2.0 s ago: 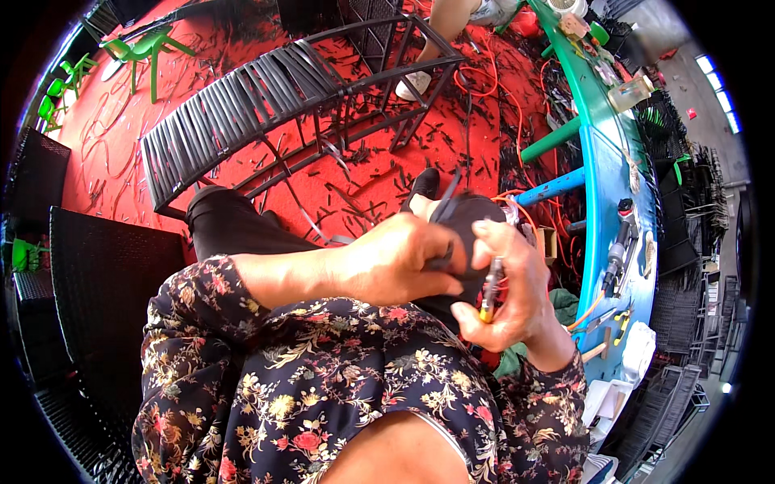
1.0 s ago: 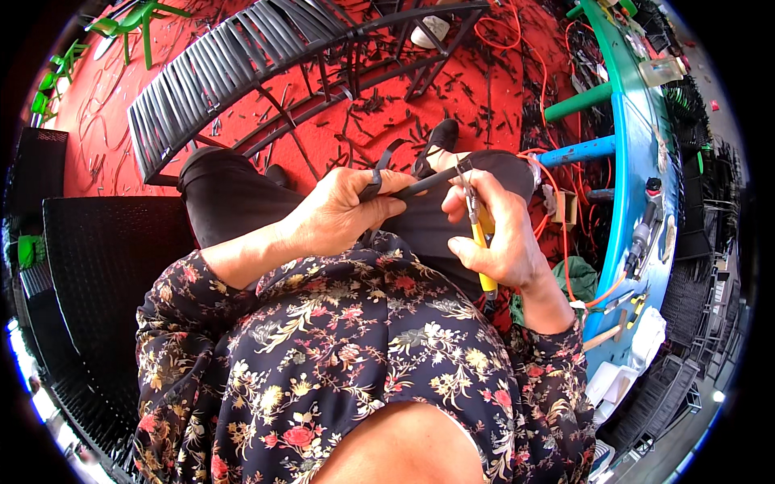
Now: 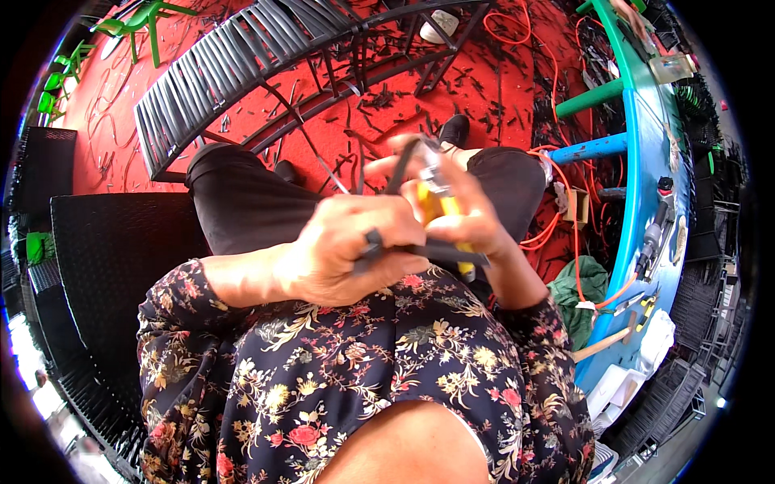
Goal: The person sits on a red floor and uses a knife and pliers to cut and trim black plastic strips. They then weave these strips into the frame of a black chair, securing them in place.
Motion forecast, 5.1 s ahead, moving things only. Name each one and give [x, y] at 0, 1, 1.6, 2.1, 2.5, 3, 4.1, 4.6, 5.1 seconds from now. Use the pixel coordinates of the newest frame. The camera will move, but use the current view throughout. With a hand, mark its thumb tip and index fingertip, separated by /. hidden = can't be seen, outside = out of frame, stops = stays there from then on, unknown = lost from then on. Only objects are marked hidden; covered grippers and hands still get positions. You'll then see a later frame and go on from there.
yellow-handled cutting pliers: [438, 203] [571, 273] [578, 169] [622, 167] [667, 147] hidden hidden [674, 229] [674, 229]
bundle of black plastic strips: [394, 248] [339, 197] [355, 166] [290, 223] [310, 244] [280, 210] [297, 216] [334, 275] [371, 298]
single black plastic strip: hidden hidden hidden hidden hidden hidden hidden [622, 196] [466, 371]
left hand: [420, 265]/[420, 250] [206, 92]/[211, 117] [195, 105]/[194, 129] [283, 204]/[269, 213] [299, 248]/[286, 250] [281, 245]/[268, 246] [303, 226]/[295, 229] [349, 284]/[346, 279] [392, 322]/[425, 278]
right hand: [430, 228]/[399, 138] [564, 301]/[518, 227] [569, 147]/[554, 116] [620, 142]/[633, 140] [656, 140]/[671, 131] [432, 69]/[438, 66] [525, 116]/[531, 120] [622, 210]/[612, 214] [410, 329]/[411, 347]

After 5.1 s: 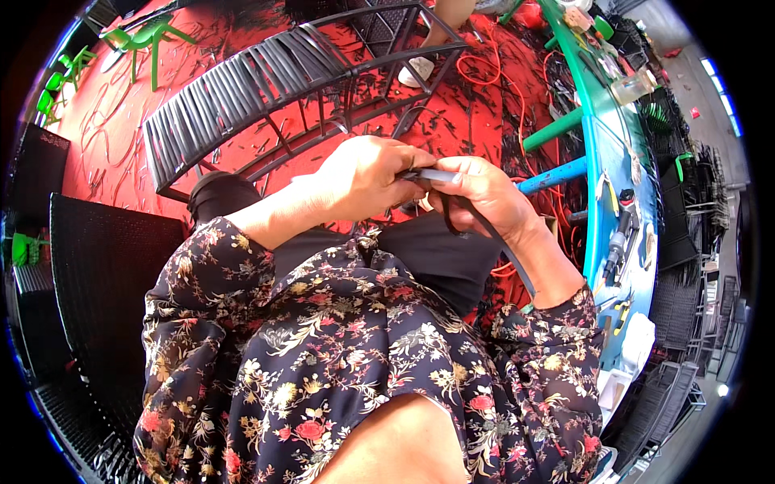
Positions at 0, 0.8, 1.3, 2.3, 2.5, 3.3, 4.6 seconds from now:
bundle of black plastic strips: [406, 177] [378, 177] [366, 152] [384, 168] [374, 148] [401, 158] [394, 159]
single black plastic strip: [470, 208] [420, 132] [397, 156] [417, 149] [419, 149] [428, 157] hidden
left hand: [418, 194]/[436, 160] [400, 194]/[393, 205] [395, 158]/[394, 163] [402, 177]/[399, 167] [404, 152]/[402, 141] [416, 174]/[418, 167] [406, 164]/[408, 171]
right hand: [434, 174]/[433, 198] [409, 143]/[403, 140] [393, 185]/[394, 174] [415, 149]/[418, 143] [420, 150]/[424, 143] [436, 153]/[433, 151] [476, 166]/[478, 163]

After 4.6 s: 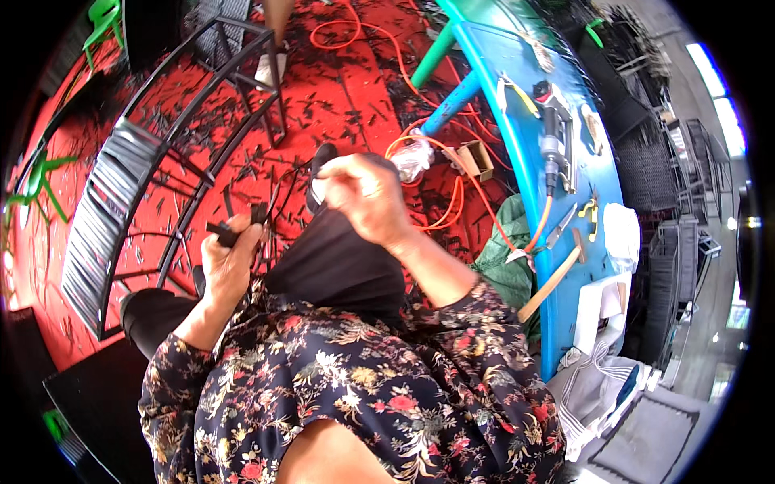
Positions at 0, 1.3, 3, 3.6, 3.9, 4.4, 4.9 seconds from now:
yellow-handled cutting pliers: [512, 92] [285, 246] [274, 254] [288, 248] [288, 254] [283, 256] [309, 229]
bundle of black plastic strips: [240, 230] [198, 237] [221, 242] [235, 235] stops
left hand: [254, 225]/[260, 232] [217, 230]/[224, 222] [242, 241]/[246, 224] [256, 244]/[261, 228] stops
right hand: [323, 189]/[327, 181] [309, 277]/[291, 241] [296, 276]/[277, 237] [309, 274]/[298, 245] [307, 277]/[288, 237] [304, 271]/[286, 228] [313, 255]/[305, 225]

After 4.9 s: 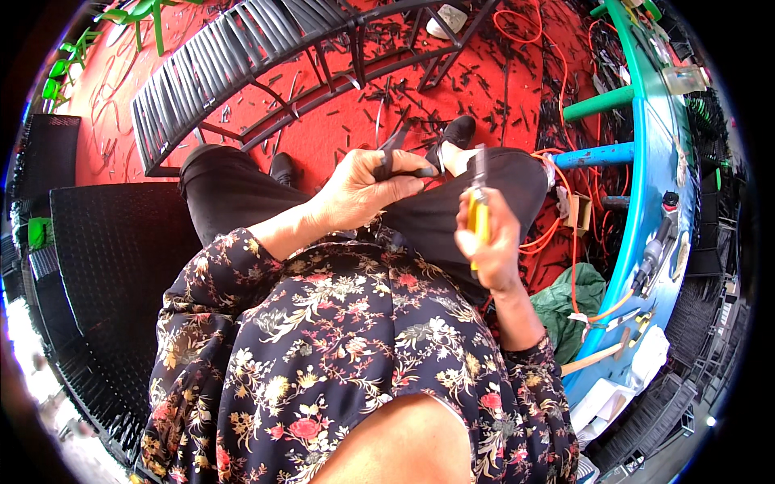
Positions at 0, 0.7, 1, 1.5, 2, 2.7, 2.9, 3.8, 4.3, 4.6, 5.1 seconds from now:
yellow-handled cutting pliers: [478, 212] [608, 200] [650, 192] stops
bundle of black plastic strips: [387, 167] [348, 155] [291, 91] [279, 93] [326, 129] [296, 143] [300, 156] [357, 146] [348, 157] [336, 178] [406, 145]
left hand: [414, 189]/[427, 177] [353, 154]/[372, 143] [313, 99]/[315, 107] [302, 87]/[311, 116] outside/[331, 55] [100, 199]/[110, 199] [122, 223]/[131, 225] [311, 202]/[313, 193] [352, 209]/[355, 161] [384, 173]/[391, 139] [406, 165]/[407, 165]
right hand: [456, 233]/[464, 199] [602, 187]/[610, 182] [638, 186]/[646, 193] [642, 180]/[661, 180] [296, 183]/[297, 119] [482, 97]/[474, 85] [478, 91]/[467, 80] [406, 112]/[405, 103] [380, 132]/[381, 123] [381, 142]/[378, 129] [472, 124]/[468, 79]

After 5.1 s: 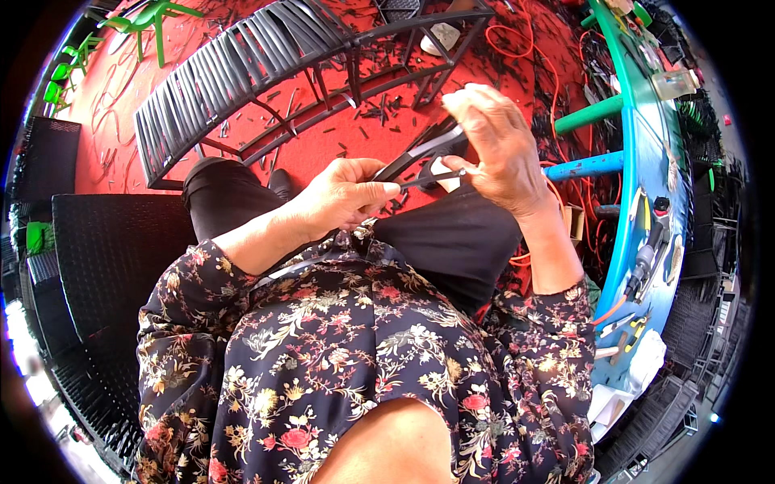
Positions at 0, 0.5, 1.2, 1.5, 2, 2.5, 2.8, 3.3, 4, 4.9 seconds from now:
yellow-handled cutting pliers: [642, 207] [642, 207] [639, 201] [565, 201] [424, 225] [428, 228] [470, 218] [509, 197] [512, 203] [516, 206]
bundle of black plastic strips: [394, 169] [379, 165] [362, 171] [343, 169] [337, 181] [341, 187] [341, 190] [361, 198] [362, 210] [369, 204]
left hand: [394, 190]/[396, 188] [379, 187]/[368, 192] [368, 189]/[366, 192] [351, 184]/[354, 183] [352, 198]/[354, 194] [357, 201]/[355, 198] [357, 206]/[355, 200] [376, 213]/[375, 205] [376, 217]/[375, 209] [383, 227]/[385, 220]
right hand: [461, 146]/[456, 101] [561, 204]/[574, 193] [628, 199]/[649, 201] [573, 224]/[565, 193] [443, 270]/[428, 228] [439, 267]/[432, 231] [461, 252]/[473, 206] [509, 233]/[530, 180] [515, 238]/[529, 188] [510, 245]/[516, 191]

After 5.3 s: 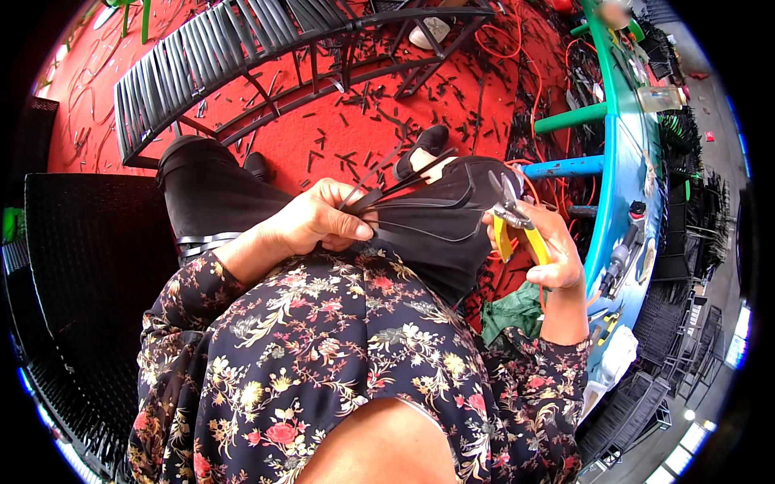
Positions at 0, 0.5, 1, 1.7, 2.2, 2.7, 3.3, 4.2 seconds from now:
yellow-handled cutting pliers: [511, 224] [498, 246] [502, 241] [520, 192] [606, 215] [622, 212] [619, 201] [598, 207]
bundle of black plastic strips: [366, 203] [374, 220] [378, 217] [364, 187] [355, 163] [369, 157] [362, 157] [354, 135]
left hand: [368, 233]/[368, 228] [366, 248]/[372, 241] [373, 244]/[376, 237] [383, 204]/[380, 202] [373, 181]/[367, 184] [368, 169]/[372, 185] [363, 168]/[366, 187] [387, 94]/[381, 93]
right hand: [535, 282]/[489, 221] [521, 304]/[463, 233] [517, 293]/[480, 240] [505, 234]/[517, 178] [591, 201]/[600, 207] [610, 206]/[620, 221] [616, 189]/[630, 202] [326, 163]/[311, 156]

